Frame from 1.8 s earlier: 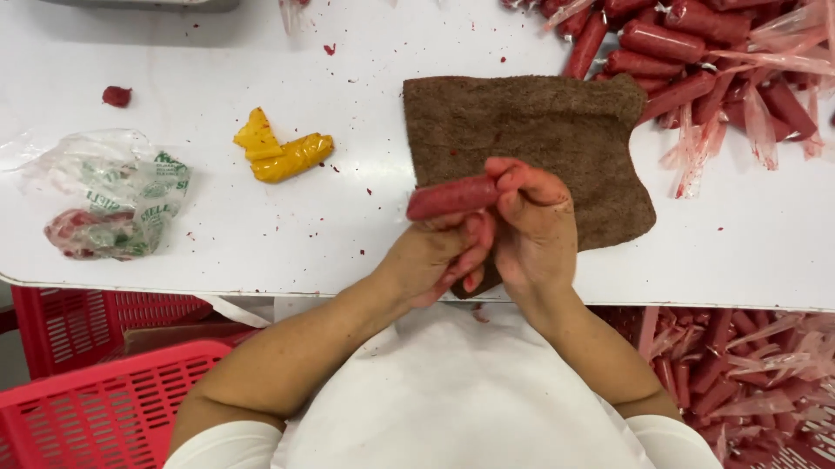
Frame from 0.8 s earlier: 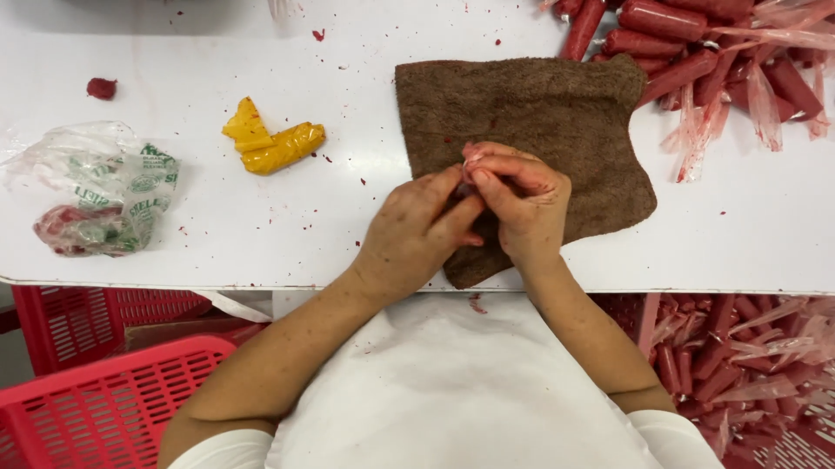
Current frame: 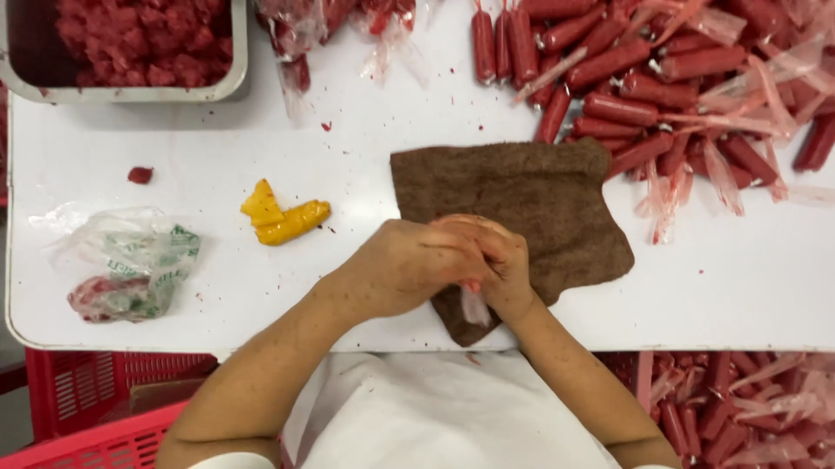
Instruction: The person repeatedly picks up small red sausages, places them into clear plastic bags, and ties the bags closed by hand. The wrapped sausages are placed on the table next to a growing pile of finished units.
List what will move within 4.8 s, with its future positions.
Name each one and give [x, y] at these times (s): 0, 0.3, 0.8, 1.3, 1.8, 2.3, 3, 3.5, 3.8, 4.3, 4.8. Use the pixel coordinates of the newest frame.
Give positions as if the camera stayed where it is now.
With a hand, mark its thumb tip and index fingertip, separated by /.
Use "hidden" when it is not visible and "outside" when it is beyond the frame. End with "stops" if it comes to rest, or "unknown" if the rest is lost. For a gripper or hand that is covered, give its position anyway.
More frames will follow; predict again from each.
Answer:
red sausage in clear plastic: [470, 267] [475, 254] [527, 136] hidden hidden hidden hidden hidden hidden hidden hidden
red sausage in clear plastic: hidden hidden outside [408, 69] [427, 204] [461, 202] [439, 313] [441, 235] [461, 285] [459, 243] [480, 269]
left hand: [482, 273]/[489, 269] [459, 227]/[482, 195] outside [430, 83]/[417, 42] [433, 235]/[410, 155] [475, 210]/[482, 220] [415, 375]/[430, 381] [479, 275]/[487, 288] [469, 263]/[451, 260] [485, 293]/[477, 248] [486, 253]/[491, 263]
right hand: [450, 278]/[438, 235] [476, 256]/[448, 239] [547, 81]/[532, 92] [490, 174]/[455, 114] [442, 179]/[420, 192] [472, 231]/[480, 230] [447, 373]/[428, 376] [477, 243]/[476, 241] [470, 290]/[473, 285] [463, 236]/[465, 222] [466, 280]/[460, 254]

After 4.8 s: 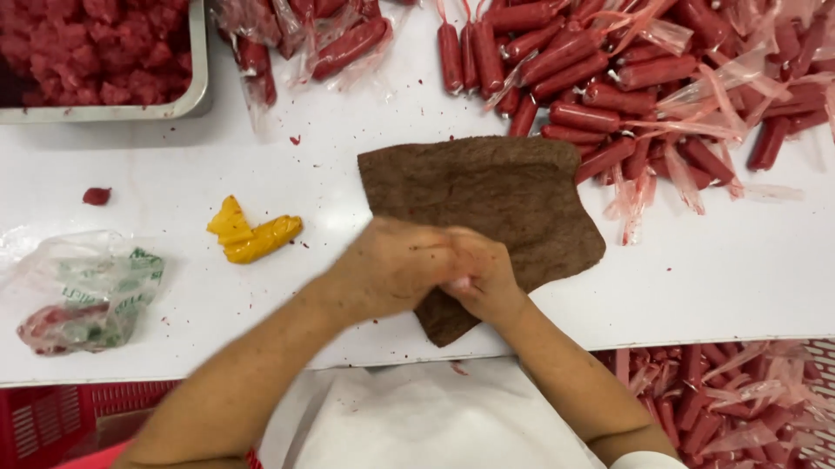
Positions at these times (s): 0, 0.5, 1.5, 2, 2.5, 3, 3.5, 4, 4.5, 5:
red sausage in clear plastic: [457, 276] [472, 213] [505, 78] stops
red sausage in clear plastic: [350, 47] [369, 47] [301, 288] [239, 333] [123, 377] [232, 208] [376, 250] [454, 377] [407, 227] [426, 295]
left hand: [461, 261]/[467, 270] [347, 66]/[361, 46] [342, 296]/[331, 286] [286, 360]/[306, 312] [168, 361]/[199, 354] [197, 183]/[234, 192] [316, 312]/[347, 329] [367, 353]/[374, 350] [424, 285]/[425, 291] [438, 318]/[427, 283]
right hand: [443, 288]/[437, 262] [454, 101]/[435, 10] [381, 251]/[363, 258] [340, 268]/[353, 267] outside [279, 208]/[269, 230] [373, 299]/[357, 298] [449, 370]/[433, 380] [436, 266]/[434, 260] [436, 295]/[425, 304]

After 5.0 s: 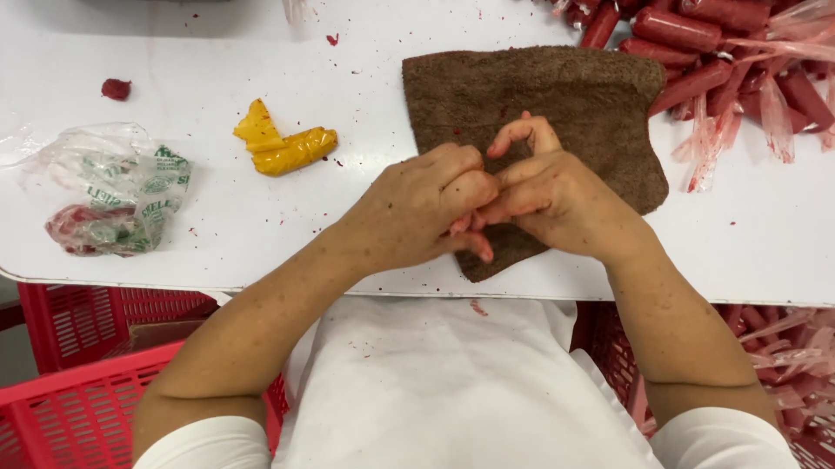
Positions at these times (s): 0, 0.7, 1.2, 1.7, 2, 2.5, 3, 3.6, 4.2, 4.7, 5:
red sausage in clear plastic: [472, 221] [502, 188] outside outside stops
red sausage in clear plastic: hidden hidden hidden outside outside outside [432, 187] [420, 221] [360, 259] [202, 276] [136, 80]
left hand: [486, 245]/[479, 204] [520, 193]/[524, 185] outside outside outside outside [443, 207]/[432, 168] [433, 232]/[405, 240] [389, 279]/[398, 236] [223, 273]/[250, 241] [131, 82]/[133, 56]
right hand: [487, 219]/[474, 228] [495, 184]/[500, 158] outside [461, 175]/[434, 144] [419, 160]/[400, 140] [504, 94]/[430, 80] [523, 116]/[509, 97] [480, 203]/[464, 212] [423, 223]/[438, 221] outside [171, 39]/outside

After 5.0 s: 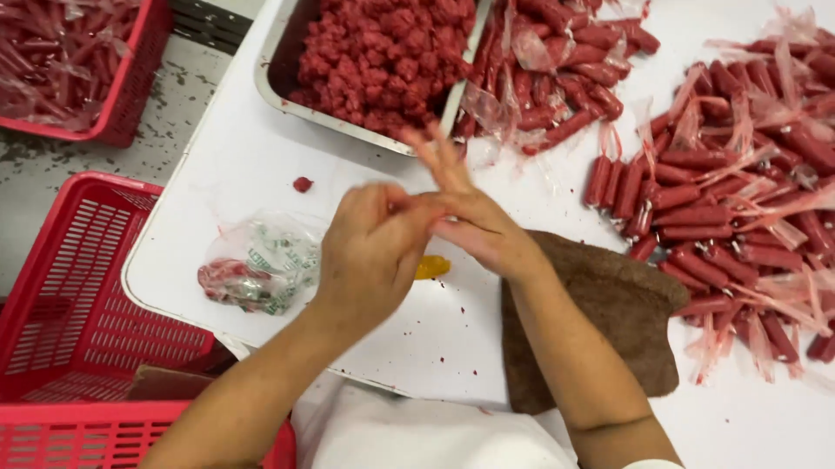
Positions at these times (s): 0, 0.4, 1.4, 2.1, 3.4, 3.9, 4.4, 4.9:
red sausage in clear plastic: [411, 215] [530, 299] [534, 392] [551, 365] [662, 246] stops
red sausage in clear plastic: hidden hidden hidden hidden [605, 140] [533, 303] [537, 326] [586, 354]
left hand: [427, 223]/[442, 214] [564, 219]/[555, 235] [561, 389]/[567, 393] [577, 384]/[561, 359] [609, 153]/[610, 132] [530, 316]/[510, 292] [537, 343]/[512, 319] [551, 345]/[530, 300]
right hand: [436, 197]/[399, 154] [549, 279]/[541, 295] [597, 393]/[593, 390] [572, 374]/[562, 361] [570, 328]/[575, 280] [790, 328]/[799, 299] [585, 347]/[608, 306] [690, 349]/[656, 349]

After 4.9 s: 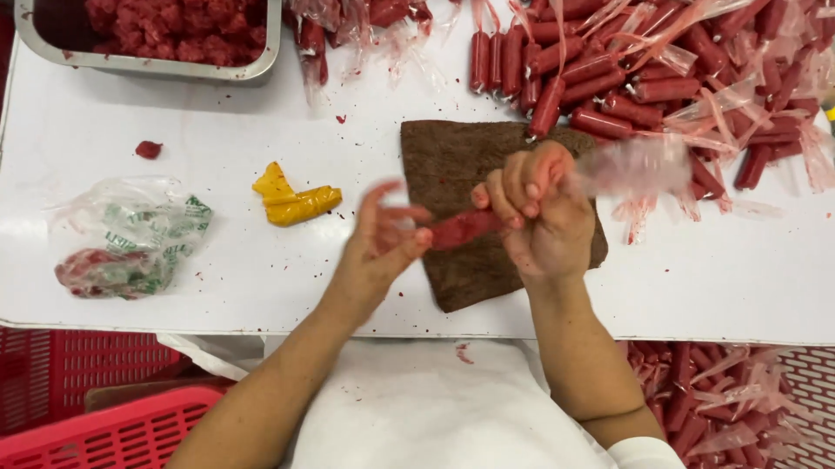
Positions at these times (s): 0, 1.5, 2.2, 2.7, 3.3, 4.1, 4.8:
red sausage in clear plastic: [463, 228] [521, 203] [451, 232] [471, 352] [471, 200] [479, 224] [510, 250]
left hand: [425, 230]/[408, 195] [532, 187]/[538, 203] [419, 277]/[436, 295] [457, 311]/[462, 315] [478, 250]/[478, 265] [505, 283]/[495, 248] [506, 221]/[509, 222]
right hand: [548, 183]/[528, 199] [491, 229]/[487, 240] [423, 283]/[423, 276] [512, 344]/[507, 344] [505, 243]/[498, 250] [492, 224]/[493, 215] [497, 259]/[470, 239]

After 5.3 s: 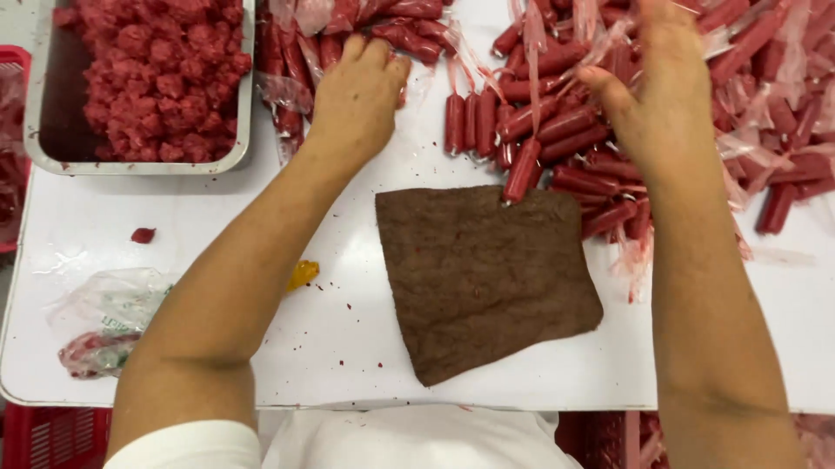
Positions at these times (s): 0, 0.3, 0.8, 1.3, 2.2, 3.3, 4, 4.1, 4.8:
red sausage in clear plastic: hidden [358, 60] [354, 280] [393, 317] [373, 321] [181, 390] [286, 299] [330, 294] [434, 382]
yellow tape-wrapped piece: [303, 274] [303, 274] [303, 274] [303, 274] [303, 274] [303, 274] [261, 265] [251, 262] [273, 269]
left hand: [401, 105]/[405, 68] [362, 72]/[358, 64] [319, 255]/[313, 261] [406, 313]/[410, 266] [386, 336]/[376, 315] [189, 388]/[219, 389] [246, 237]/[252, 260] [298, 300]/[306, 314] [381, 365]/[391, 370]
right hand: [575, 75]/[612, 7] [470, 293]/[451, 253] [375, 305]/[376, 286] [465, 240]/[448, 257] [414, 301]/[403, 315] outside [326, 281]/[326, 292] [361, 288]/[351, 308] [426, 385]/[421, 400]

